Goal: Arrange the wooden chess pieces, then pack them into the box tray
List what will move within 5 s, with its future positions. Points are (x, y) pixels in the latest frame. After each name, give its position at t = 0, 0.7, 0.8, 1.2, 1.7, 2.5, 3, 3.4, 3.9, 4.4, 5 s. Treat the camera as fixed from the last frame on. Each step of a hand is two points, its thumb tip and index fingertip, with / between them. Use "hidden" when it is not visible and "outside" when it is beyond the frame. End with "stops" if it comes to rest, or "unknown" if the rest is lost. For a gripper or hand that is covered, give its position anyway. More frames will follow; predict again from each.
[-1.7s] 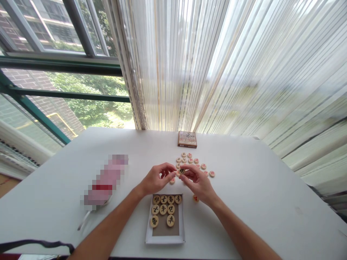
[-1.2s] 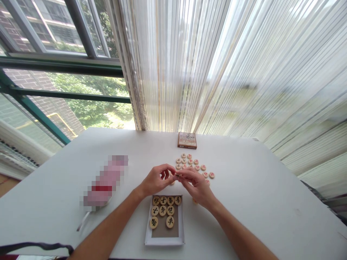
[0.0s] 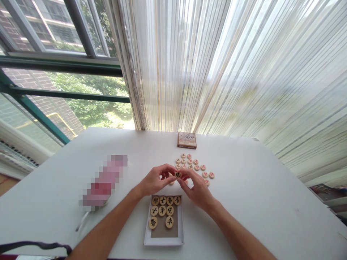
round wooden chess piece with black character: (178, 175) (177, 183) (175, 186) (164, 211) (161, 215) (160, 224) stops
left hand: (176, 178)/(177, 173) (168, 190)/(169, 184) (165, 190)/(167, 186) (162, 192)/(163, 192) (162, 195)/(163, 193) stops
right hand: (181, 180)/(177, 173) (181, 186)/(176, 186) (179, 190)/(174, 189) (166, 215)/(164, 213) (169, 218)/(160, 218) (165, 224)/(161, 227) (166, 233)/(168, 222) (162, 227)/(167, 224) (172, 227)/(179, 221) (172, 232)/(177, 222) (170, 233)/(177, 216)

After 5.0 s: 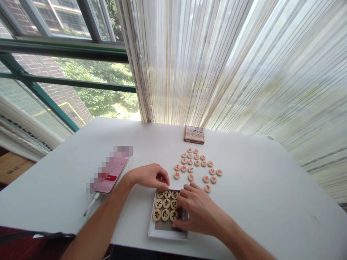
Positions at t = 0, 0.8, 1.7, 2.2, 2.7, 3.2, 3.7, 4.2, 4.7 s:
round wooden chess piece with black character: (191, 169) (191, 169) (191, 169) (191, 169) (193, 170) (195, 171) (195, 172) (189, 172) (182, 175)
left hand: (167, 189)/(168, 187) (162, 203)/(169, 188) (163, 204)/(168, 188) (173, 162)/(171, 167) (175, 164)/(174, 167) (175, 165)/(174, 167) (175, 165)/(174, 168) (182, 173)/(181, 171) (185, 178)/(183, 174)
right hand: (174, 227)/(181, 211) (175, 225)/(183, 212) (173, 227)/(183, 210) (200, 170)/(189, 167) (199, 173)/(191, 173) (196, 174)/(194, 174) (196, 173)/(196, 175) (193, 175)/(189, 172) (185, 182)/(180, 178)

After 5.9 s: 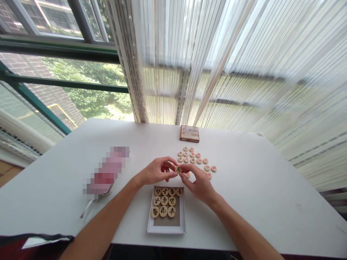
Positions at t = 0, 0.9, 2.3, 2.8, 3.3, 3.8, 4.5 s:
round wooden chess piece with black character: (178, 169) (202, 154) (175, 178) (163, 207) (168, 190) (174, 174) (159, 203)
left hand: (178, 175)/(178, 167) (171, 161)/(171, 160) (168, 162)/(168, 163) (168, 162)/(168, 162) (167, 159)/(168, 161) (172, 180)/(174, 170) (159, 208)/(160, 198)
right hand: (182, 175)/(179, 168) (203, 156)/(202, 151) (178, 183)/(173, 181) (170, 210)/(160, 208) (173, 195)/(165, 191) (177, 177)/(176, 172) (182, 206)/(178, 203)

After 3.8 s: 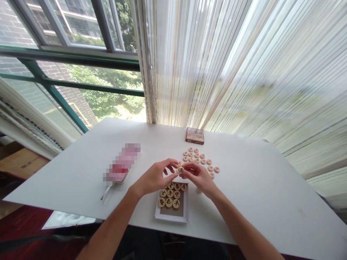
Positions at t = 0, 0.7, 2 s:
round wooden chess piece with black character: (181, 170) (166, 193) (162, 202)
left hand: (178, 175)/(181, 166) (167, 197)/(167, 189) (160, 209)/(164, 200)
right hand: (183, 172)/(182, 168) (186, 196)/(183, 194) (185, 213)/(179, 206)

